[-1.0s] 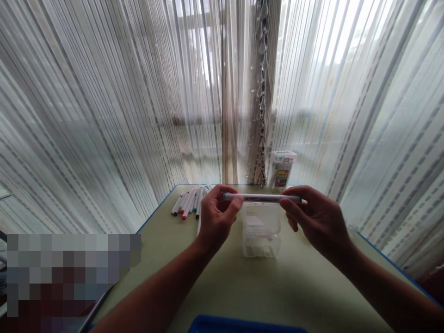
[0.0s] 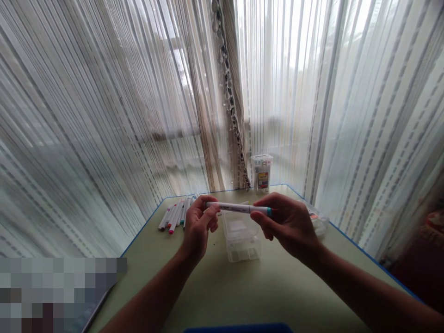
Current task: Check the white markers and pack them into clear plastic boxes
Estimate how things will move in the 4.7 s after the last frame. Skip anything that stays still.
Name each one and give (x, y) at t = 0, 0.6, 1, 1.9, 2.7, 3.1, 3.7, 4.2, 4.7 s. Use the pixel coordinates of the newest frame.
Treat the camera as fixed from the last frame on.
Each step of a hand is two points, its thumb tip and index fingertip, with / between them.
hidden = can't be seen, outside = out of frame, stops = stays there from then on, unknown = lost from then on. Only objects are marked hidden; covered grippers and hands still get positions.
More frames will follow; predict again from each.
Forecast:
white marker with teal ends: (239, 208) (248, 203) (248, 201) (246, 200) (253, 202) (255, 199) (268, 206) (248, 230) (235, 231)
left hand: (220, 205)/(216, 204) (225, 211)/(220, 210) (225, 207)/(219, 208) (224, 208)/(220, 207) (219, 203)/(220, 208) (223, 205)/(222, 209) (216, 204)/(220, 206) (219, 206)/(222, 206) (225, 208)/(232, 211)
right hand: (249, 220)/(256, 212) (258, 202)/(260, 201) (259, 204)/(264, 200) (264, 197)/(266, 197) (263, 205)/(262, 197) (269, 195)/(268, 195) (276, 194)/(278, 197) (241, 237)/(250, 235) (228, 240)/(236, 235)

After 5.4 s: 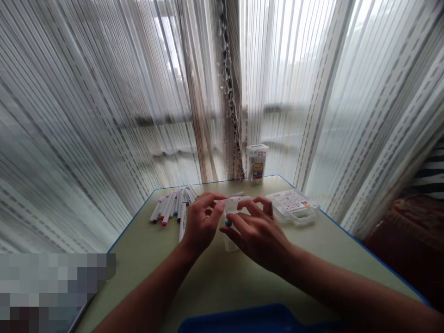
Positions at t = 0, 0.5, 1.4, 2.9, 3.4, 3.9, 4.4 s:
left hand: (223, 202)/(230, 203) (223, 201)/(229, 203) (207, 196)/(214, 202) (213, 213)/(217, 212) stops
right hand: (223, 227)/(229, 224) (225, 224)/(229, 224) (270, 181)/(265, 184) (253, 193)/(248, 201) stops

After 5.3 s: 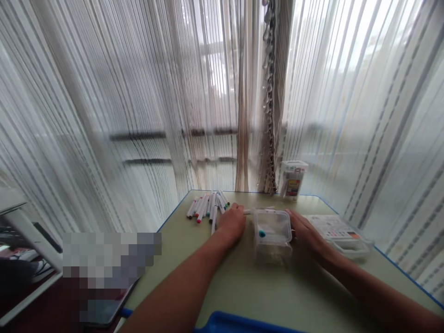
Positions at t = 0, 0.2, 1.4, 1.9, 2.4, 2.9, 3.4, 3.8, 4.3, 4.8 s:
white marker with yellow ends: (264, 211) (264, 211) (281, 199) (276, 209) stops
left hand: (243, 215)/(243, 213) (243, 214)/(243, 215) (254, 201)/(253, 203) (265, 209)/(259, 210) (253, 203)/(255, 209) (259, 203)/(255, 205) (254, 201)/(255, 205) (262, 206)/(257, 206) (261, 205)/(256, 203) (260, 203)/(255, 208)
right hand: (282, 209)/(280, 222) (280, 210)/(281, 223) (307, 200)/(303, 190) (294, 209)/(296, 209) (298, 206)/(291, 207) (297, 205)/(291, 205) (298, 205)/(291, 204) (294, 208)/(291, 204) (293, 211)/(292, 203) (296, 209)/(294, 208)

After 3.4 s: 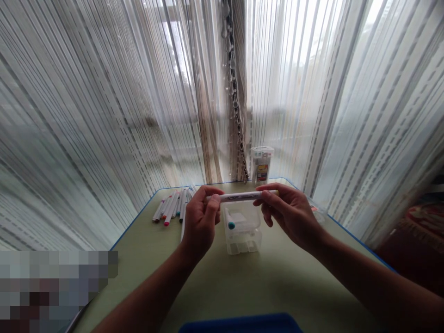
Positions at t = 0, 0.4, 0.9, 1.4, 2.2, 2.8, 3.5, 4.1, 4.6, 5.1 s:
left hand: (220, 194)/(222, 199) (227, 200)/(223, 200) (226, 199)/(222, 196) (225, 196)/(221, 202) (226, 197)/(223, 198) (219, 193)/(222, 192) (210, 193)/(221, 190) (215, 192)/(219, 190) (226, 196)/(223, 195) (220, 183)/(225, 184)
right hand: (262, 193)/(257, 192) (259, 196)/(257, 192) (258, 200)/(257, 191) (261, 197)/(259, 196) (263, 191)/(258, 195) (264, 191)/(259, 191) (274, 180)/(262, 184) (260, 193)/(259, 187) (259, 195)/(260, 193) (269, 184)/(260, 184)

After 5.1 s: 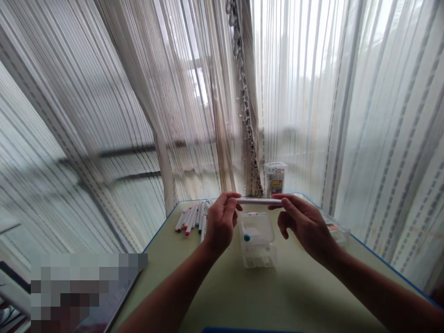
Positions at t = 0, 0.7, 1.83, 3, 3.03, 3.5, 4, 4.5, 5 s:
white marker with yellow ends: (259, 201) (257, 202) (257, 201) (262, 210) (262, 210) (263, 209) (262, 207) (262, 208) (258, 206)
left hand: (237, 196)/(241, 197) (232, 200)/(237, 198) (230, 198)/(238, 196) (248, 211)/(245, 210) (248, 210)/(245, 210) (248, 211)/(245, 209) (241, 208)/(243, 207) (244, 209)/(243, 208) (245, 207)/(242, 206)

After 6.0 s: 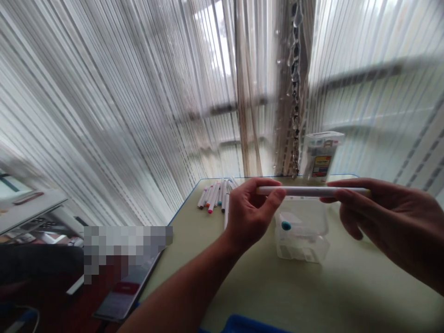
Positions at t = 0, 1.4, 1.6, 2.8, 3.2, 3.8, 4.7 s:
white marker with yellow ends: (312, 191) (303, 182) (302, 183) (315, 190) (314, 192) stops
left hand: (289, 193)/(281, 189) (261, 179)/(273, 179) (260, 179)/(273, 179) (289, 193)/(283, 188) (288, 188)/(285, 189) (268, 178)/(282, 182) (284, 187)/(284, 187)
right hand: (333, 191)/(326, 187) (358, 175)/(331, 177) (357, 176)/(330, 175) (331, 195)/(327, 189) unknown

